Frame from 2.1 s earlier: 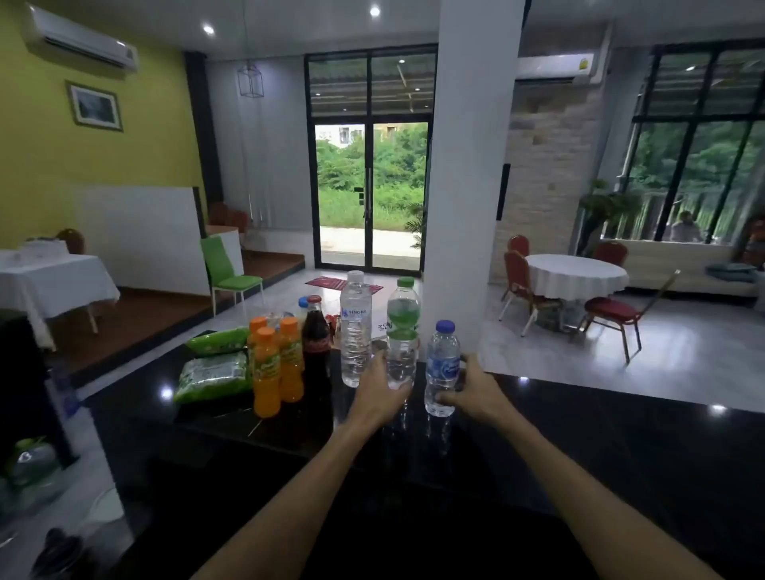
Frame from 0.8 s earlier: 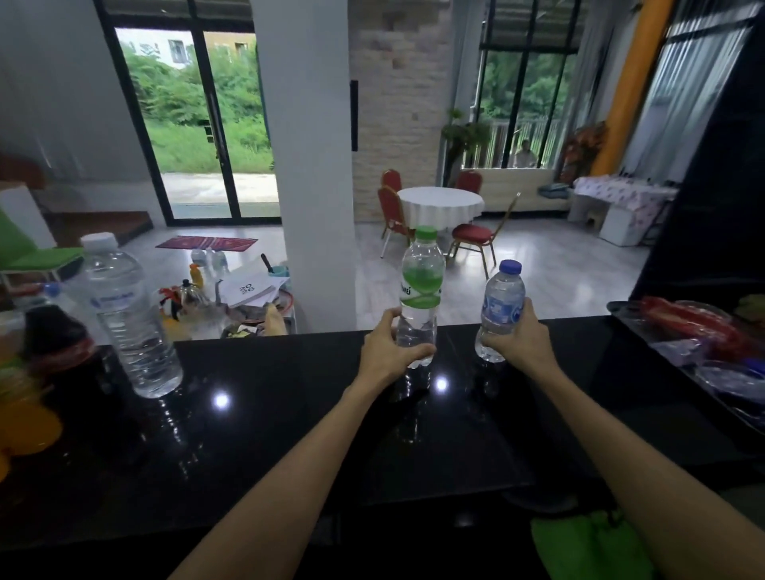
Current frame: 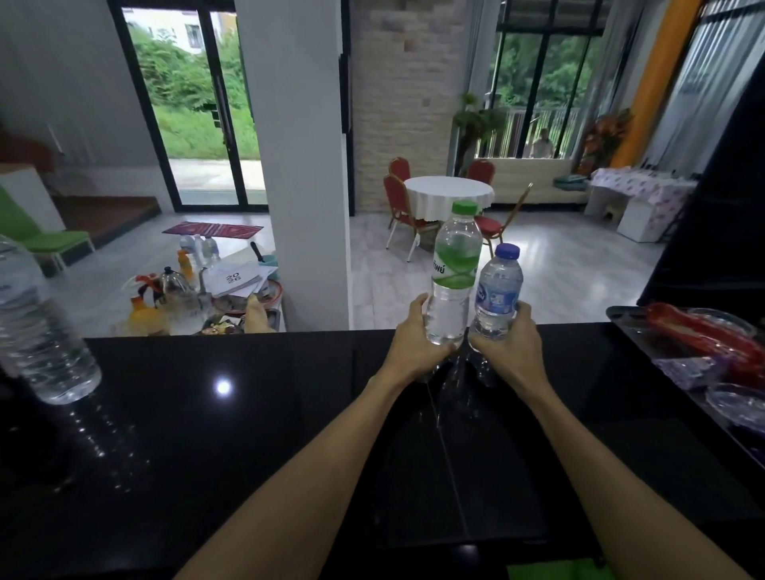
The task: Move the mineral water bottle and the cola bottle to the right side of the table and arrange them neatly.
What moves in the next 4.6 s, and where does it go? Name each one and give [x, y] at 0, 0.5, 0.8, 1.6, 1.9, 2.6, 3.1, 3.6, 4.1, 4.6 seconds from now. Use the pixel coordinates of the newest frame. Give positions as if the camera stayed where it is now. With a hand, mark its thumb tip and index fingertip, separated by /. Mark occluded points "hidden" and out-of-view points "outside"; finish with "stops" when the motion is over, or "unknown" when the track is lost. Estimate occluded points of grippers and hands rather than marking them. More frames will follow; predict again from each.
tall white-cap water bottle: [36, 325] [36, 325] [36, 325] [36, 325] [36, 325] [36, 325] [45, 305] [241, 292] [397, 280] [397, 274]
glass Coca-Cola bottle: outside outside outside outside outside outside outside [57, 314] [295, 297] [332, 302]
left hand: [464, 344]/[431, 294] [462, 348]/[435, 313] [462, 345]/[434, 314] [255, 383]/[227, 327] outside outside outside [59, 234]/[64, 227] [297, 233]/[299, 230] [340, 245]/[340, 241]
right hand: [467, 336]/[500, 302] [464, 333]/[499, 315] [465, 337]/[494, 320] [357, 333]/[411, 301] [96, 368]/[175, 316] outside/[53, 275] outside/[80, 324] [207, 364]/[245, 338] [367, 346]/[400, 325] [370, 340]/[400, 316]

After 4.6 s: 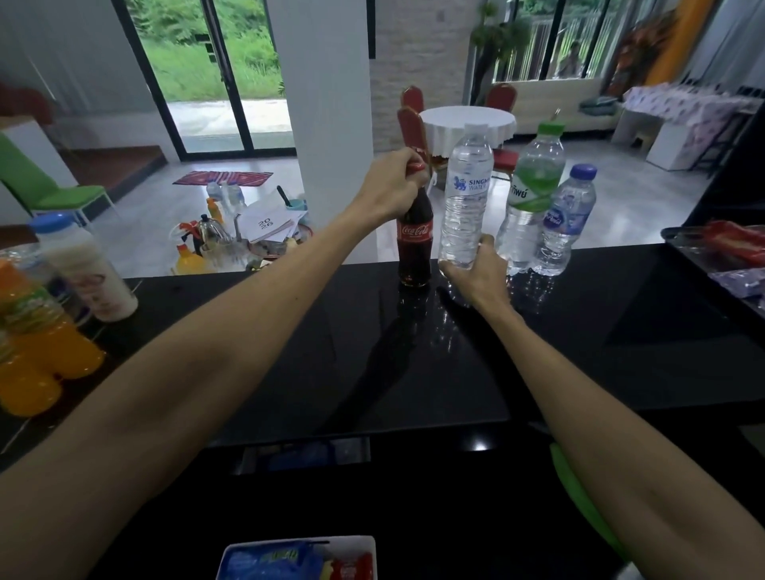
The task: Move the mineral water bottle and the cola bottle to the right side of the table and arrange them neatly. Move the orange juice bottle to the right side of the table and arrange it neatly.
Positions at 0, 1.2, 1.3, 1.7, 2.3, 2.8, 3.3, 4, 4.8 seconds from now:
glass Coca-Cola bottle: [415, 227] [427, 221] stops
orange juice bottle: [14, 377] [14, 377] [14, 377] [14, 377] [14, 377] [14, 377] [14, 377] outside [264, 298]
orange juice bottle: [42, 323] [42, 323] [42, 323] [42, 323] [42, 323] [42, 323] [42, 323] [47, 304] [342, 275]
left hand: [422, 171]/[419, 167] [428, 273]/[412, 248] [428, 272]/[412, 247] [428, 272]/[412, 247] [427, 274]/[412, 247] [341, 314]/[323, 267] outside [33, 382]/outside [277, 332]/[270, 310]
right hand: [441, 265]/[467, 241] [444, 268]/[475, 247] [444, 267]/[475, 247] [444, 268]/[475, 247] [444, 270]/[474, 248] [419, 292]/[449, 272] [142, 328]/[167, 302] [70, 361]/[84, 323] [336, 311]/[356, 291]

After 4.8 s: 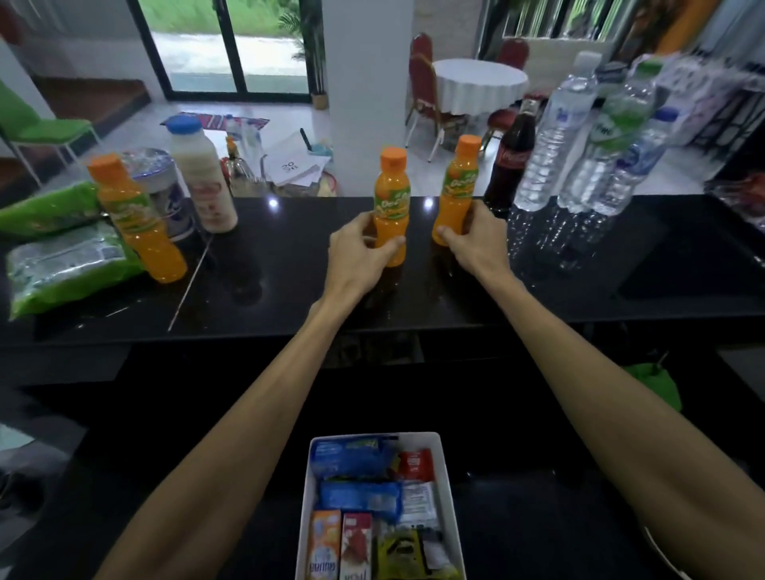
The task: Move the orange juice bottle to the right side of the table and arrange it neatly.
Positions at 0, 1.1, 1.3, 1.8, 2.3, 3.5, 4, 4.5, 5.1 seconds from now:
orange juice bottle: [391, 207] [416, 199] [416, 200] [428, 200] [495, 180] [487, 153] stops
orange juice bottle: [457, 191] [476, 160] [476, 159] [478, 159] [478, 139] stops
orange juice bottle: [137, 219] [137, 219] [137, 219] [137, 219] [137, 219] [137, 219] [137, 219] [163, 213] [483, 198]
left hand: [403, 238]/[391, 220] [424, 235]/[412, 216] [422, 240]/[413, 218] [429, 246]/[413, 223] [488, 219]/[470, 197] [372, 230]/[352, 217] [135, 251]/[95, 239] [174, 239]/[154, 211] [465, 230]/[467, 194]
right hand: [438, 228]/[453, 213] [466, 190]/[471, 184] [466, 191]/[471, 185] [470, 200]/[475, 197] [491, 234]/[494, 211] [399, 236]/[405, 224] [185, 256]/[186, 227] [188, 240]/[177, 209] [488, 227]/[490, 193]

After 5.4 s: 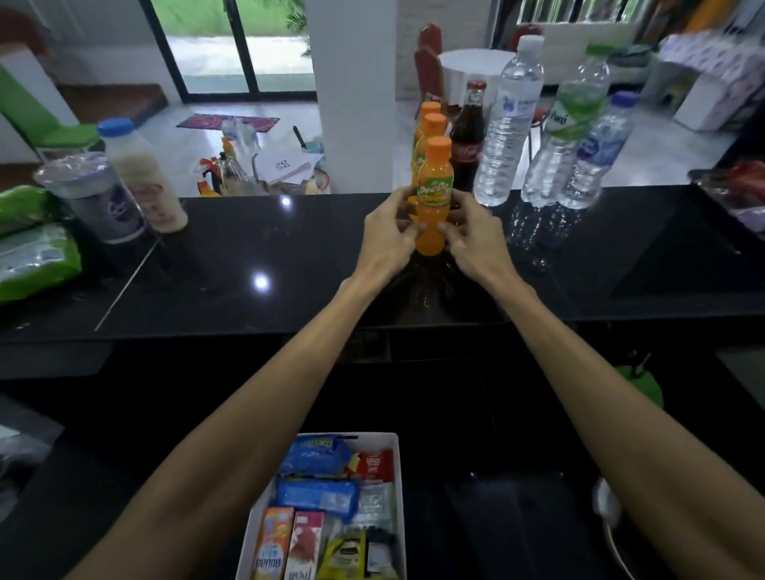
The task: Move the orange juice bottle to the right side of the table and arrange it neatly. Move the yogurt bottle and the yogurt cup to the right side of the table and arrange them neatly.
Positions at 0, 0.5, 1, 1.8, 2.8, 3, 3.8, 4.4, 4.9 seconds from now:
blue-cap yogurt bottle: [143, 176] [143, 176] [143, 176] [143, 176] [143, 176] [143, 178] [349, 139] [391, 158] [390, 157]
foil-lid yogurt cup: [96, 199] [96, 199] [96, 199] [96, 199] [96, 199] [91, 200] [264, 171] [346, 173] [347, 170]
left hand: [420, 226]/[418, 188] [421, 223]/[411, 207] [423, 229]/[411, 211] [417, 243]/[399, 215] [75, 173]/[60, 139] [89, 185]/[88, 147] [267, 136]/[263, 124] [364, 146]/[344, 128] [373, 144]/[336, 133]
right hand: [441, 225]/[443, 189] [431, 232]/[437, 209] [436, 229]/[439, 206] [440, 242]/[451, 215] [91, 128]/[106, 104] [84, 141]/[108, 111] [316, 111]/[324, 87] [375, 123]/[380, 100] [376, 119]/[382, 101]

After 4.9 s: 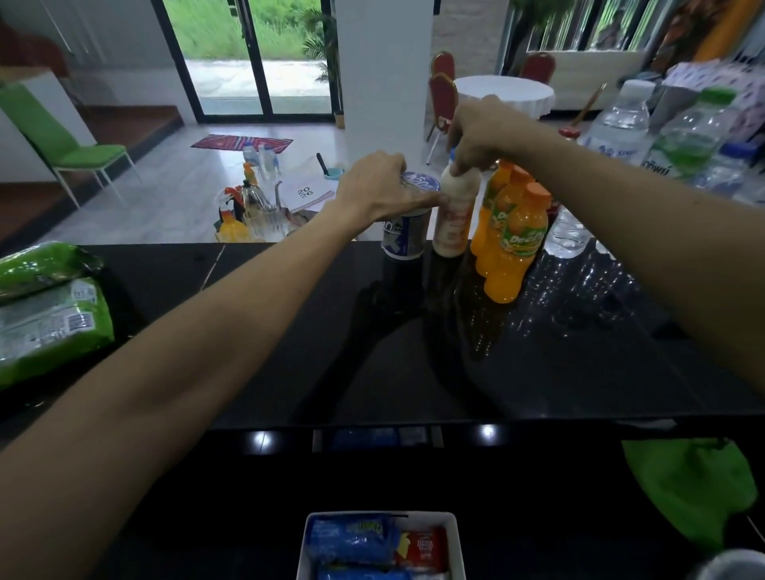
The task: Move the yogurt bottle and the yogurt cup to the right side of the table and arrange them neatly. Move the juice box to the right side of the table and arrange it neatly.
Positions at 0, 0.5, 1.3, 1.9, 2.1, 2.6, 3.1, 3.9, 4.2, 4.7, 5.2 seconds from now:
orange drink carton: outside outside outside outside outside outside outside outside outside outside [250, 436]
pink and white drink carton: outside outside outside outside outside outside outside outside outside outside [280, 501]
left hand: [447, 196]/[397, 180] [446, 193]/[395, 180] [441, 206]/[397, 174] [424, 211]/[374, 164] [390, 236]/[341, 183] outside/[319, 536] outside outside outside outside [229, 459]/[196, 373]
right hand: [450, 168]/[454, 148] [448, 172]/[453, 149] [457, 165]/[445, 143] [424, 185]/[428, 136] [384, 216]/[385, 163] outside/[362, 548] outside outside outside outside [290, 483]/[296, 370]

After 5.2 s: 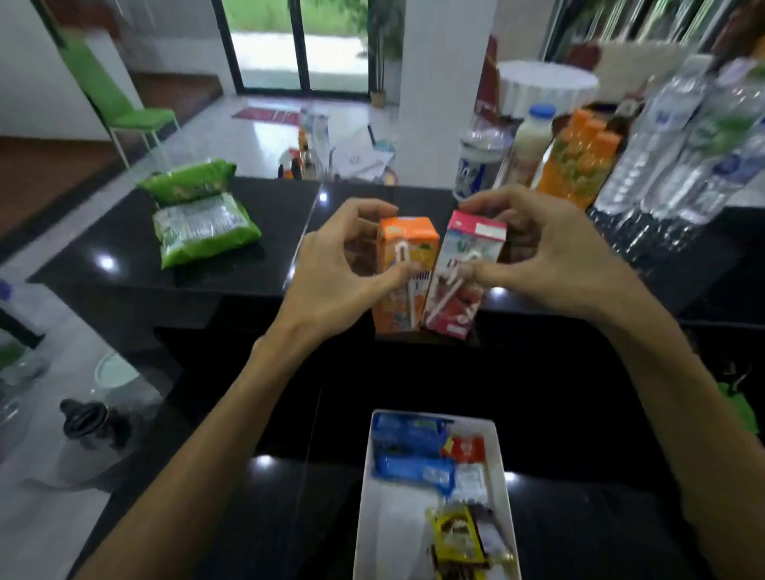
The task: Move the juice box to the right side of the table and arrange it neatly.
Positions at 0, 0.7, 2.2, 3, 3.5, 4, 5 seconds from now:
orange drink carton: [404, 275] [397, 220] [386, 214] [406, 219] [442, 195] [432, 184] [434, 181]
pink and white drink carton: [463, 275] [456, 223] [435, 161] [433, 142] stops
left hand: [416, 265]/[392, 215] [408, 214]/[386, 171] [398, 240]/[363, 205] [387, 248]/[383, 204] [414, 212]/[423, 206] [420, 205]/[412, 194] [424, 207]/[417, 187]
right hand: [461, 273]/[463, 213] [430, 230]/[466, 174] [406, 191]/[439, 190] [400, 252]/[402, 218] [420, 222]/[449, 197] [428, 214]/[444, 189] [430, 210]/[437, 187]

